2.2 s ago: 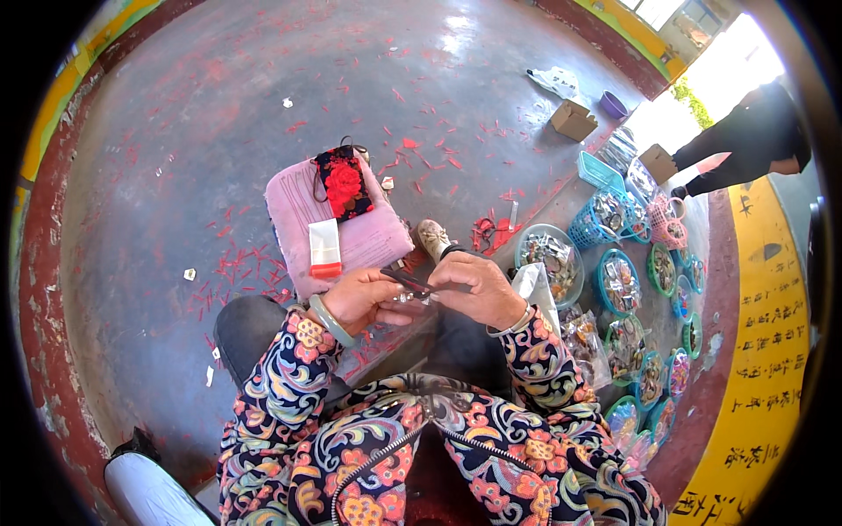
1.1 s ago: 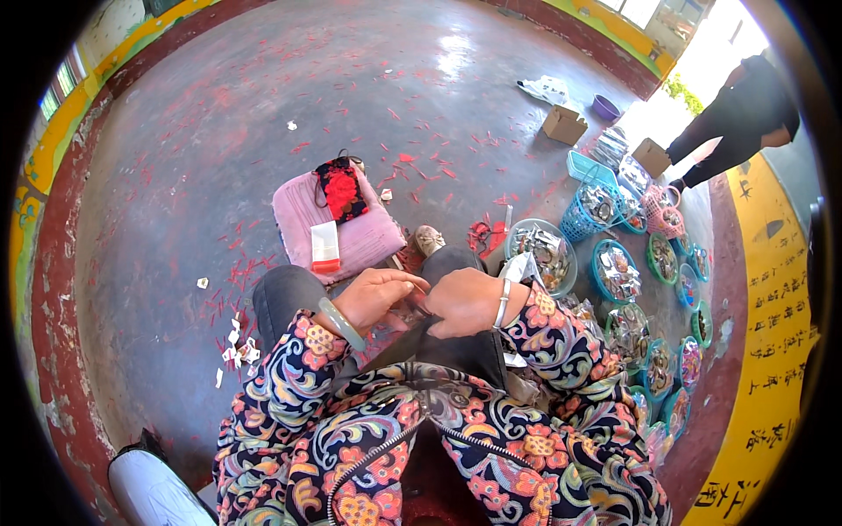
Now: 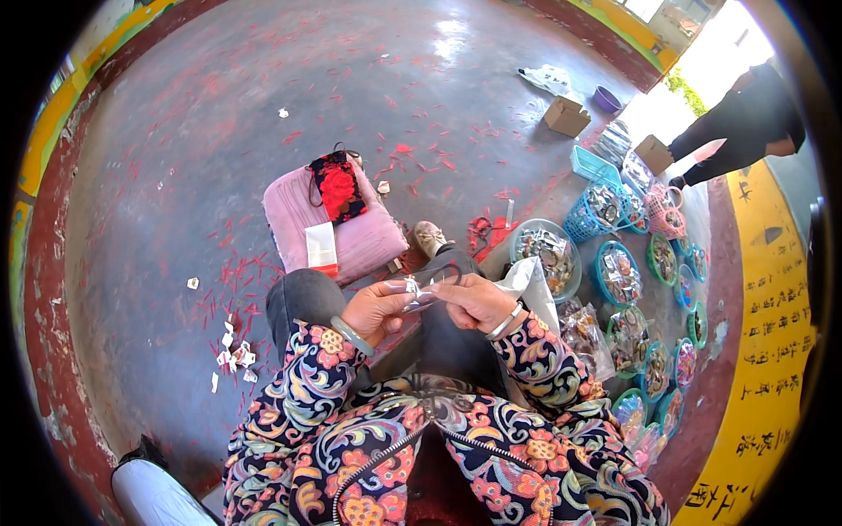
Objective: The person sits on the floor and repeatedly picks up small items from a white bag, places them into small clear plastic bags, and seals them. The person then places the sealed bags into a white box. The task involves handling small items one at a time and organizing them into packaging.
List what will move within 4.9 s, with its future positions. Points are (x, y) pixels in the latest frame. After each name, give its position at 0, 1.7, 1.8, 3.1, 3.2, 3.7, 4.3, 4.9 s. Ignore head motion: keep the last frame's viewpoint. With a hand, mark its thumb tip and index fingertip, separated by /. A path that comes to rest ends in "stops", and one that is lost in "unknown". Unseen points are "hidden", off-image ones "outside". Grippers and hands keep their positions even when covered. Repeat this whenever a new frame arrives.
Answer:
small clear plastic bag with a dark hair tie: (426, 287) (426, 286) (426, 287) (427, 296) (425, 296) (418, 298) (418, 303) (419, 309)
left hand: (408, 297)/(416, 289) (403, 295)/(411, 281) (404, 295)/(411, 280) (414, 285)/(428, 278) (411, 281)/(424, 277) (402, 274)/(418, 277) stops
right hand: (438, 286)/(428, 296) (452, 273)/(451, 276) (452, 273)/(451, 277) (438, 285)/(437, 279) (436, 286)/(434, 279) (438, 300)/(430, 278) (431, 305)/(434, 296) (432, 304)/(429, 299)

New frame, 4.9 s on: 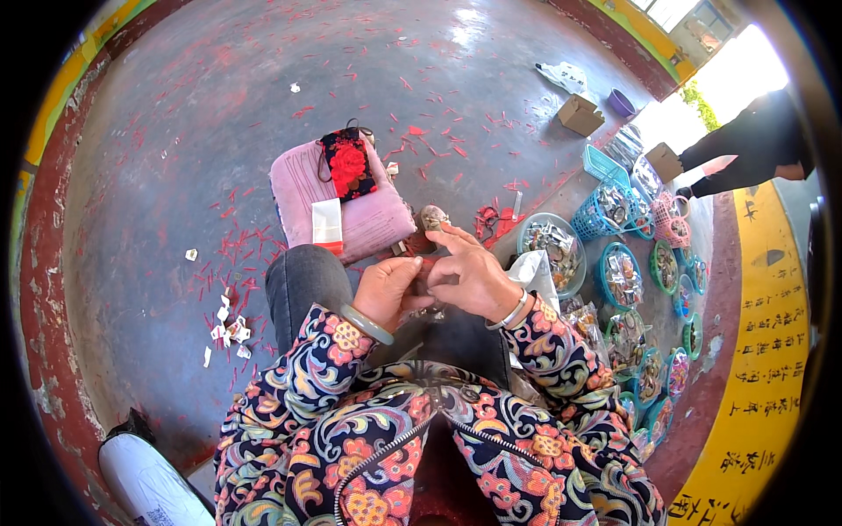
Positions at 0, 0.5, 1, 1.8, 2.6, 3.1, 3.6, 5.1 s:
red peel-off adhesive strip: (426, 264) (425, 264) (418, 260) (420, 265) (426, 263) (423, 267) (426, 268) (445, 265)
left hand: (415, 261)/(432, 264) (421, 276)/(430, 270) (414, 271)/(424, 265) (419, 271)/(425, 271) (415, 271)/(427, 272) (421, 272)/(436, 274) (419, 269)/(437, 274) (438, 291)/(445, 289)
right hand: (441, 289)/(439, 283) (437, 284)/(439, 279) (436, 274)/(441, 267) (441, 276)/(442, 273) (445, 276)/(447, 258) (440, 285)/(442, 272) (439, 291)/(441, 279) (445, 304)/(440, 301)

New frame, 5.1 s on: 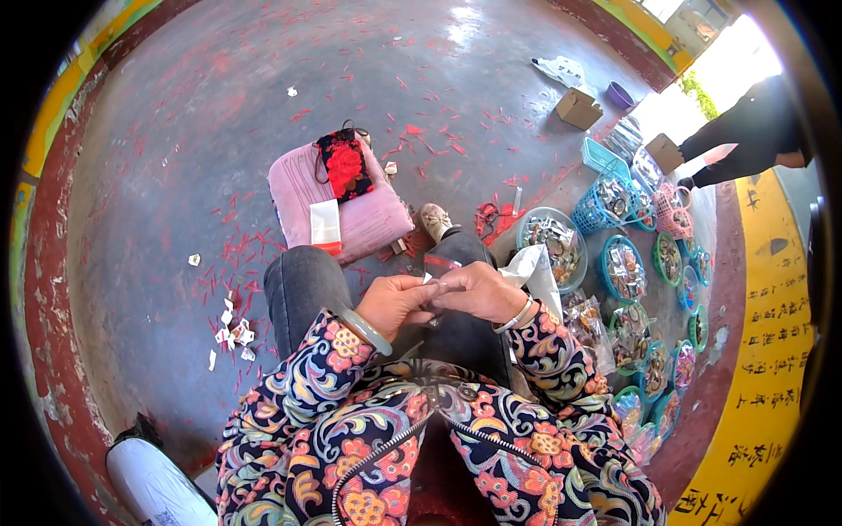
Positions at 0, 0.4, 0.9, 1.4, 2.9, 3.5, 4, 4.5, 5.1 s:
small clear plastic bag with a dark hair tie: (433, 289) (431, 283) (430, 280) (429, 279) (426, 271) (425, 281) (426, 286) (398, 275) (368, 263)
red peel-off adhesive strip: (439, 262) (426, 253) (426, 247) (428, 249) hidden hidden (426, 275) (443, 228) (455, 190)
left hand: (433, 288)/(441, 286) (415, 276)/(426, 276) (411, 270)/(422, 269) (410, 267)/(424, 262) (423, 282)/(428, 263) (423, 292)/(430, 279) (421, 288)/(428, 274) (415, 281)/(420, 266) (358, 253)/(371, 250)
right hand: (440, 301)/(436, 298) (451, 285)/(447, 261) (447, 268)/(441, 268) (452, 269)/(447, 266) (438, 278)/(436, 267) (436, 286)/(435, 279) (434, 279)/(436, 273) (428, 267)/(428, 266) (466, 178)/(463, 180)

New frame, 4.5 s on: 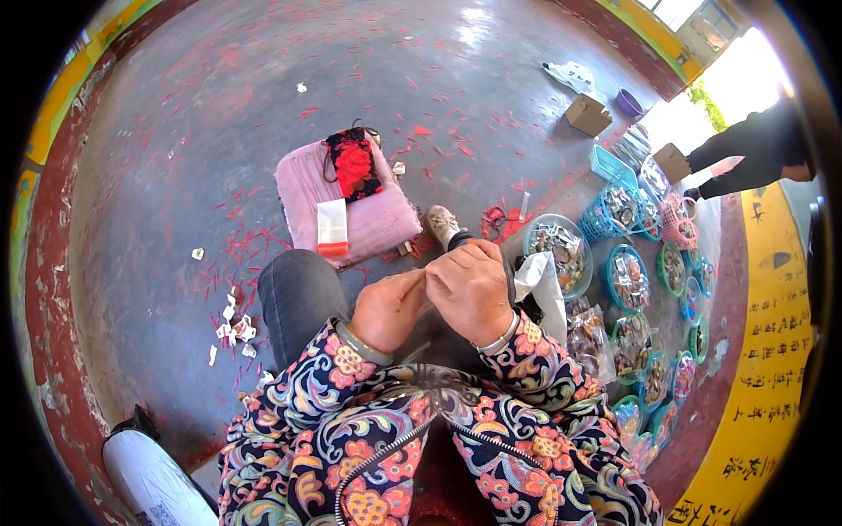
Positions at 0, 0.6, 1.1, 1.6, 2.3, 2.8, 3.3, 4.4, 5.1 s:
small clear plastic bag with a dark hair tie: (406, 278) (376, 265) (384, 266) (390, 268) (392, 270) (395, 259) (403, 281) stops
red peel-off adhesive strip: (452, 232) (465, 194) (502, 191) (518, 183) hidden hidden hidden hidden hidden
left hand: (423, 286)/(428, 271) (366, 255)/(379, 252) (374, 263)/(386, 262) (379, 263)/(391, 264) (378, 262)/(391, 263) (369, 252)/(388, 246) (389, 272)/(398, 262) (389, 268)/(401, 261) (380, 265)/(397, 254)
right hand: (437, 273)/(438, 271) (476, 182)/(473, 185) (506, 192)/(506, 191) (527, 194)/(520, 191) (534, 174)/(525, 171) (425, 261)/(413, 241) (415, 272)/(414, 270) (422, 266)/(413, 258) (428, 268)/(419, 268)

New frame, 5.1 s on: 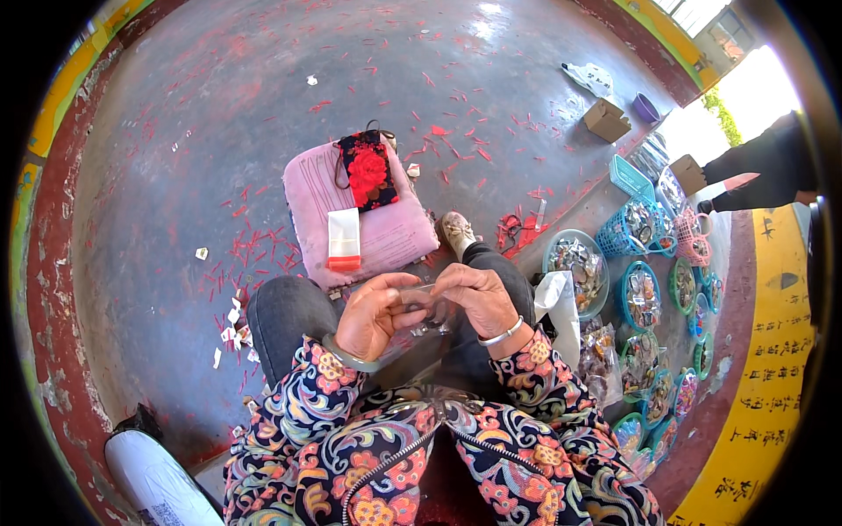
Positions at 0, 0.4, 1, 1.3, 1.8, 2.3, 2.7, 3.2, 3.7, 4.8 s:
left hand: (396, 291)/(415, 278) (409, 293)/(420, 287) (408, 293)/(419, 290) (407, 293)/(420, 291) (403, 293)/(419, 288) (417, 311)/(419, 306) (410, 299)/(411, 299) (420, 296)/(427, 292) (417, 294)/(426, 297) (412, 293)/(419, 293)
right hand: (446, 294)/(437, 294) (446, 294)/(433, 292) (430, 292)/(427, 285) (436, 290)/(434, 291) (444, 288)/(440, 286) (435, 304)/(436, 300) (451, 285)/(446, 286) (442, 284)/(437, 283) (445, 281)/(438, 281) (438, 289)/(432, 287)

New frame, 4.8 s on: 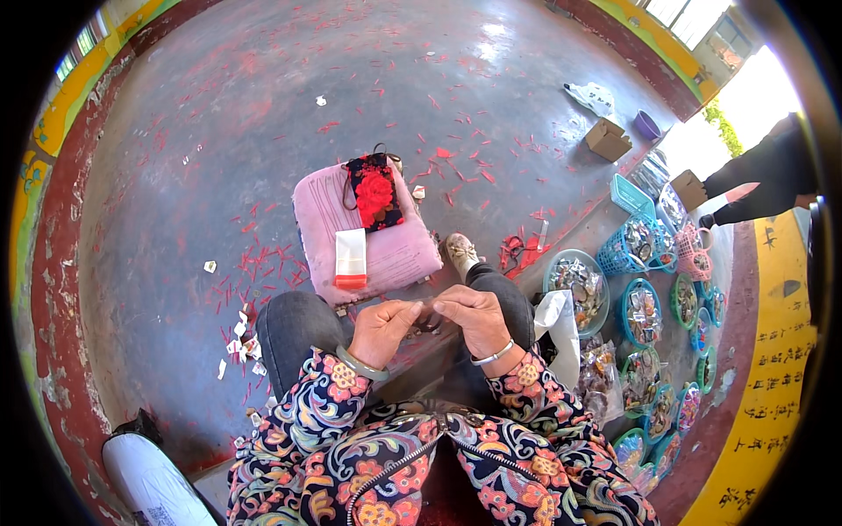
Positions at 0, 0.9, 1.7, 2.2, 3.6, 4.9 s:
small clear plastic bag with a dark hair tie: (426, 320) (424, 318) (422, 308) (428, 298) (444, 313) (587, 286)
left hand: (415, 310)/(423, 310) (411, 305)/(425, 310) (401, 292)/(419, 301) (409, 304)/(414, 304) (419, 314)/(428, 308) (410, 319)/(420, 316)
right hand: (440, 306)/(435, 305) (441, 302)/(433, 302) (451, 290)/(445, 289) (458, 302)/(450, 293) (462, 326)/(455, 324) (597, 273)/(594, 275)

